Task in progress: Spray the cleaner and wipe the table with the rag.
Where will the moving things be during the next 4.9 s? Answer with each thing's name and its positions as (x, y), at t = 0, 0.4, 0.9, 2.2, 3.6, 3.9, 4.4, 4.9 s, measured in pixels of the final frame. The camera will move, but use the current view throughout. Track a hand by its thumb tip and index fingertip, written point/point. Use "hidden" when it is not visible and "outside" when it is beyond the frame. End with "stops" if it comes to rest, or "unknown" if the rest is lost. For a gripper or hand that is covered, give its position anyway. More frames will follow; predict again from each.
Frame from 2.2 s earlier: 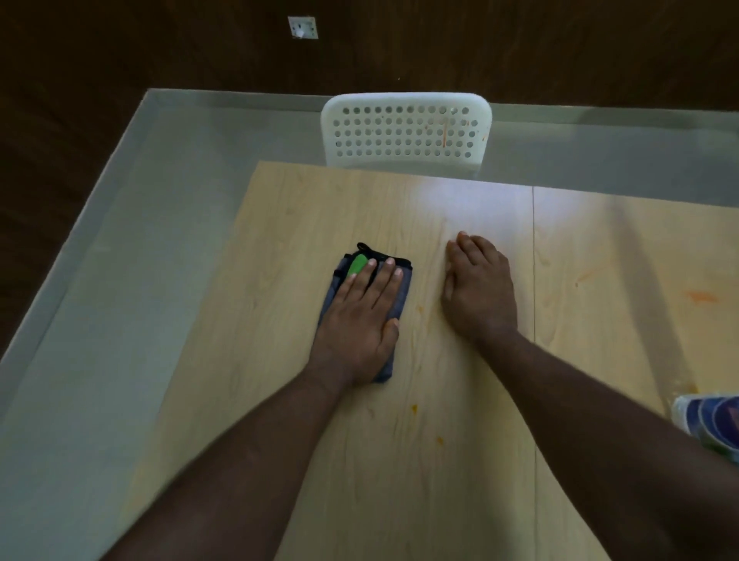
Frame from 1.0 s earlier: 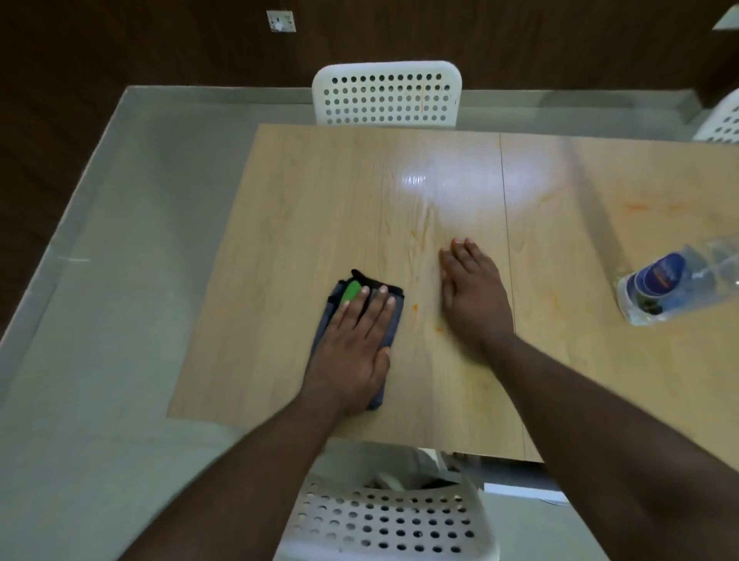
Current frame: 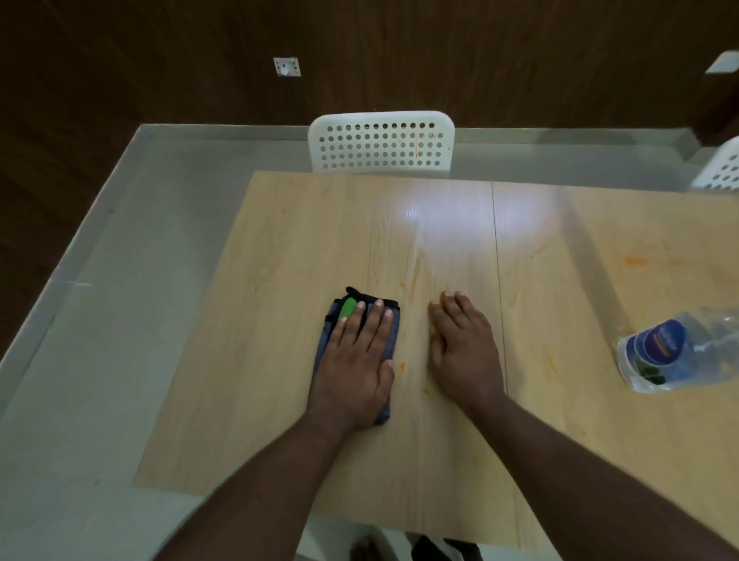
grey rag with green stripe: (357, 356) (374, 268) (409, 226) (368, 318) (391, 399) (389, 454) (404, 308) (410, 223)
left hand: (387, 358)/(383, 310) (401, 267)/(392, 230) (434, 224)/(429, 190) (394, 316)/(381, 274) (422, 396)/(406, 345) (423, 450)/(410, 394) (434, 306)/(423, 264) (435, 219)/(425, 188)
right hand: (435, 327)/(436, 300) (449, 262)/(449, 245) (449, 263)/(452, 241) (460, 358)/(465, 322) (459, 359)/(464, 325) (462, 358)/(465, 327) (469, 338)/(465, 316) (490, 271)/(491, 244)

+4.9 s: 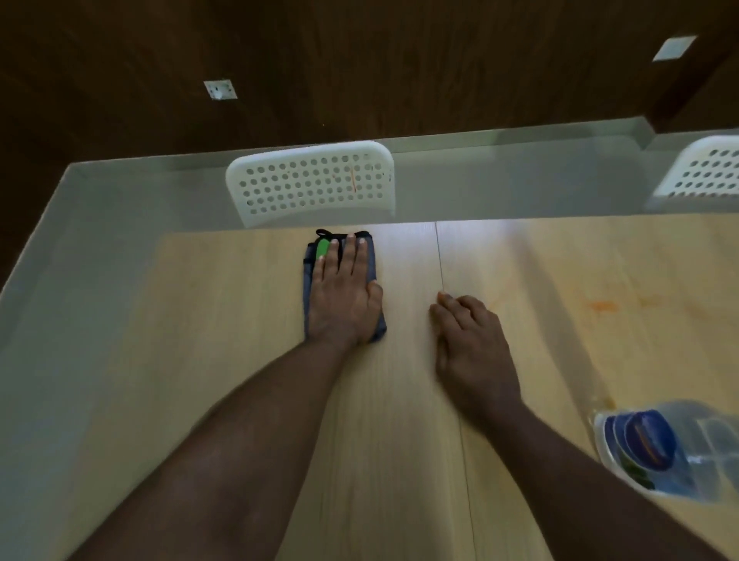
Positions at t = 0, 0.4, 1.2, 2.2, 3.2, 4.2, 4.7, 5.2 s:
grey rag with green stripe: (342, 286) (396, 291) (402, 300) (398, 271) (363, 471) outside (391, 414) (427, 551)
left hand: (370, 280)/(357, 241) (428, 291)/(422, 247) (434, 298)/(422, 253) (427, 266)/(418, 227) (404, 460)/(388, 398) outside (425, 401)/(404, 348) (469, 534)/(446, 462)
right hand: (440, 338)/(438, 303) (456, 330)/(464, 295) (450, 335)/(462, 298) (454, 335)/(462, 297) (455, 408)/(458, 367) (483, 477)/(478, 425) (484, 473)/(477, 417) (492, 479)/(488, 420)

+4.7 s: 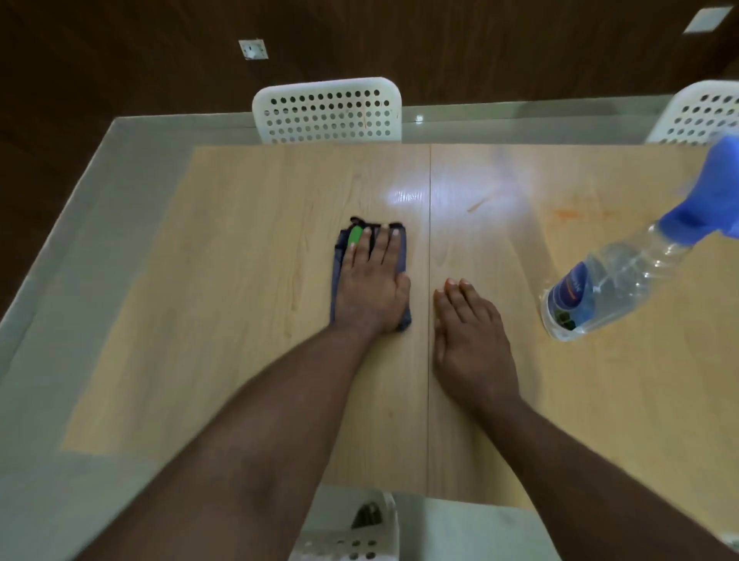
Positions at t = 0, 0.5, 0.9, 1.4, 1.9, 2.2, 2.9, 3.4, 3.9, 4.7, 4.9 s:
grey rag with green stripe: (371, 275) (384, 360) (388, 292) (378, 429) (330, 311) (339, 394) (360, 376) (377, 393) (350, 389) stops
clear spray bottle with blue nozzle: (635, 264) (635, 264) (635, 264) (635, 264) (635, 264) (635, 264) (635, 264) (635, 264) (635, 264) (607, 225) (569, 213)
left hand: (401, 271)/(388, 230) (422, 359)/(410, 307) (421, 293)/(409, 251) (416, 446)/(407, 383) (356, 314)/(337, 272) (363, 402)/(351, 347) (390, 384)/(374, 330) (415, 403)/(400, 344) (479, 403)/(453, 335) (511, 281)/(491, 215) (502, 240)/(480, 182)
right hand: (441, 323)/(443, 287) (448, 329)/(451, 288) (447, 329)/(450, 287) (447, 329)/(451, 291) (448, 328)/(451, 287) (445, 329)/(449, 290) (445, 330)/(450, 287) (449, 328)/(452, 288) (560, 379)/(549, 368) (566, 192)/(592, 158) (532, 173)/(536, 151)

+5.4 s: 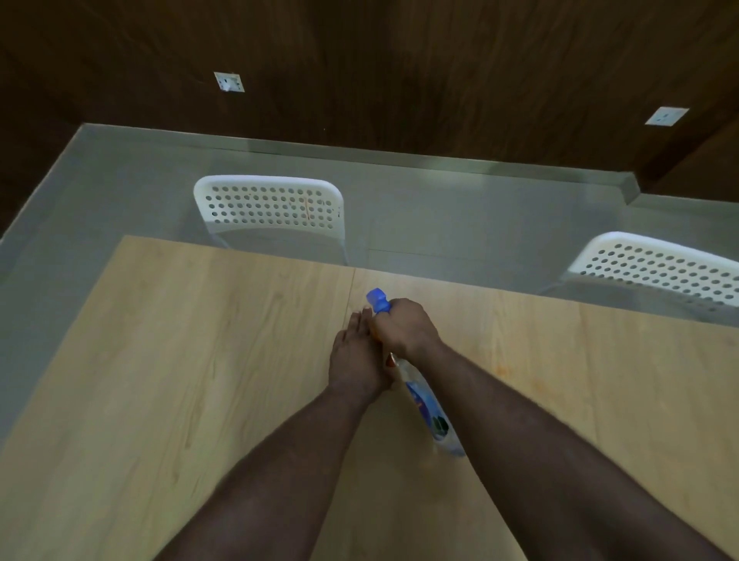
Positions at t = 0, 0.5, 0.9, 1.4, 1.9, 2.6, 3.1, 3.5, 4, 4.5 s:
clear spray bottle with blue nozzle: (415, 376) (483, 392) (560, 409) (604, 480) outside outside outside outside (457, 473) (521, 515)
left hand: (398, 379)/(377, 321) (450, 389)/(456, 345) (486, 412)/(474, 340) (493, 419)/(499, 371) outside/(517, 464) outside outside/(347, 559) outside/(323, 481) (409, 475)/(377, 395) (442, 504)/(405, 414)
right hand: (377, 316)/(382, 326) (454, 328)/(456, 339) (543, 349)/(539, 352) (585, 411)/(582, 412) (619, 560)/(609, 554) outside outside (367, 553)/(374, 559) (421, 399)/(423, 404) (495, 443)/(490, 444)

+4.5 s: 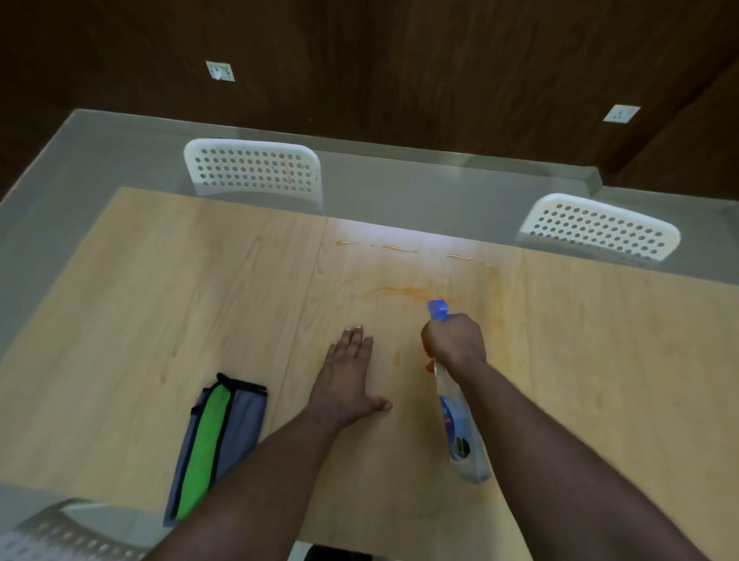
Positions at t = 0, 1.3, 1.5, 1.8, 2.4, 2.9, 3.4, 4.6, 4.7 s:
grey rag with green stripe: (219, 445) (219, 445) (219, 445) (219, 445) (219, 445) (219, 445) (242, 438) (248, 441) (249, 441)
clear spray bottle with blue nozzle: (453, 393) outside outside outside outside (451, 542) (299, 369) (192, 303) (187, 303)
left hand: (392, 398)/(364, 327) (403, 517)/(358, 431) (426, 524)/(389, 434) (456, 535)/(434, 441) outside/(466, 472) (384, 498)/(360, 425) (248, 430)/(230, 378) (236, 422)/(222, 378) (235, 421)/(221, 377)
right hand: (434, 338)/(431, 342) (426, 502)/(424, 502) (485, 496)/(477, 502) (538, 521)/(525, 526) outside (437, 514)/(432, 507) (285, 363)/(273, 345) (171, 302)/(152, 285) (166, 301)/(143, 286)

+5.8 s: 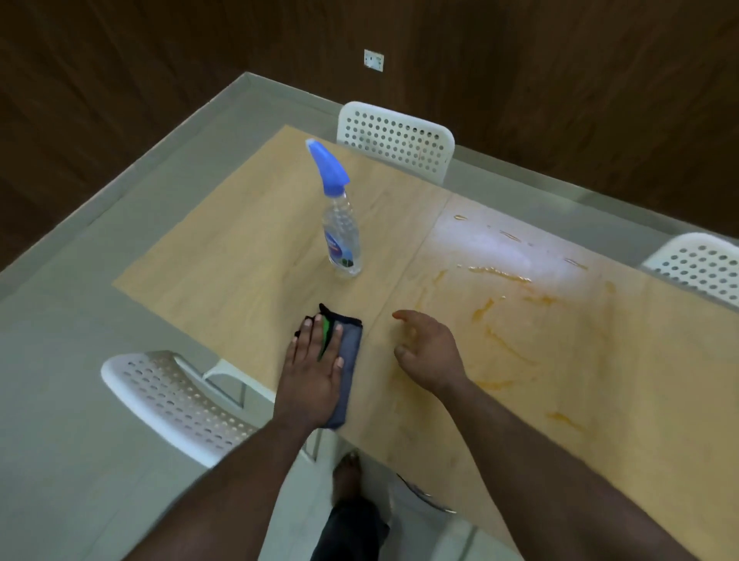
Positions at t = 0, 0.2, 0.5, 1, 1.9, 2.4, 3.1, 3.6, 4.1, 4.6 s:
grey rag with green stripe: (326, 367) (340, 396) (348, 398) (346, 398) (357, 383) (382, 328) (428, 239) (434, 218) (420, 218) (427, 229)
left hand: (336, 358)/(333, 327) (355, 389)/(347, 352) (367, 392)/(358, 353) (369, 393)/(354, 354) (378, 381)/(372, 341) (401, 326)/(397, 290) (444, 240)/(438, 213) (452, 217)/(444, 194) (437, 215)/(428, 192) (443, 229)/(439, 204)
right hand: (399, 350)/(396, 316) (413, 387)/(411, 353) (419, 392)/(421, 360) (417, 391)/(422, 359) (417, 392)/(424, 358) (443, 298)/(454, 276) (466, 267)/(478, 246) (472, 264)/(487, 245) stops

